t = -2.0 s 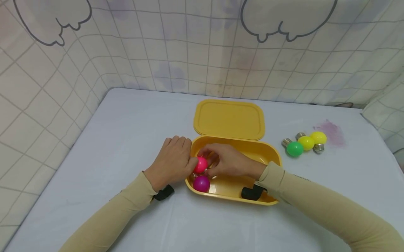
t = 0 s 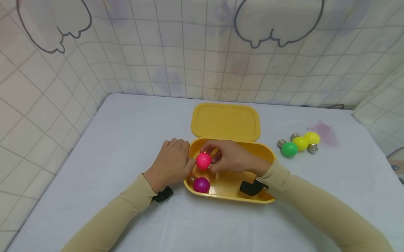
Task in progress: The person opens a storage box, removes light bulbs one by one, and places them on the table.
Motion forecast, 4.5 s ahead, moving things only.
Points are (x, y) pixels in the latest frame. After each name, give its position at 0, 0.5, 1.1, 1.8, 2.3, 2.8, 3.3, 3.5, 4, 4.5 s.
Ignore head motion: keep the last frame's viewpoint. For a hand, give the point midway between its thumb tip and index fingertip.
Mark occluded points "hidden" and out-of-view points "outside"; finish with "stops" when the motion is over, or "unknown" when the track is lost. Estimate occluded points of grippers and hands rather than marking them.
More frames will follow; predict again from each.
pink light bulb: (204, 162) (210, 154) (217, 153) (229, 149) (242, 143) (251, 139) (265, 136) (270, 135) (283, 134) (293, 135)
right hand: (206, 161) (212, 155) (218, 154) (230, 150) (241, 145) (251, 142) (264, 137) (269, 136) (282, 135) (290, 135)

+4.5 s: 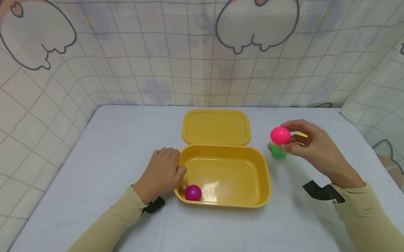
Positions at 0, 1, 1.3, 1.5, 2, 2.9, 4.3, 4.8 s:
pink light bulb: (280, 136) (297, 135) (304, 133) (308, 132) (315, 133) (320, 136) (317, 143) (315, 144)
right hand: (277, 136) (293, 135) (300, 133) (303, 133) (309, 133) (315, 136) (313, 142) (317, 141)

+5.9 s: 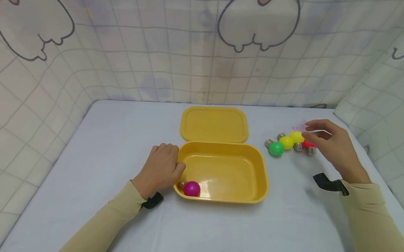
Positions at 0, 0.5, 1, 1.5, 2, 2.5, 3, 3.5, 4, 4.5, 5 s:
right hand: (299, 129) (277, 131) (256, 138) (236, 148) (217, 157) (204, 166) (196, 169) (190, 176) (188, 182) (188, 184) (187, 186)

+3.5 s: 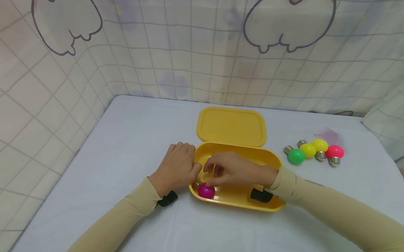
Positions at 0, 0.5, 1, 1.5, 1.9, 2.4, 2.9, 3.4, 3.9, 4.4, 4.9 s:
purple light bulb: (206, 190) (206, 190) (207, 190) (207, 190) (206, 190) (213, 190) (219, 188) (225, 187) (234, 185) (246, 180) (259, 173)
right hand: (206, 177) (203, 183) (203, 185) (202, 187) (202, 187) (206, 188) (212, 185) (218, 184) (227, 182) (240, 175) (254, 168)

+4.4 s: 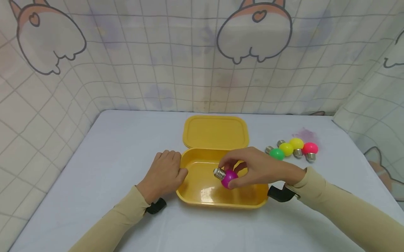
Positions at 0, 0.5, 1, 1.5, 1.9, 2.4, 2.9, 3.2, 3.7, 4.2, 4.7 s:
purple light bulb: (229, 179) (240, 171) (253, 162) (266, 156) (278, 151) (287, 152) (291, 157) (293, 159) (294, 160) (294, 163) (295, 164)
right hand: (223, 175) (235, 167) (248, 158) (261, 150) (274, 145) (283, 146) (288, 151) (289, 152) (290, 154) (288, 158) (287, 160)

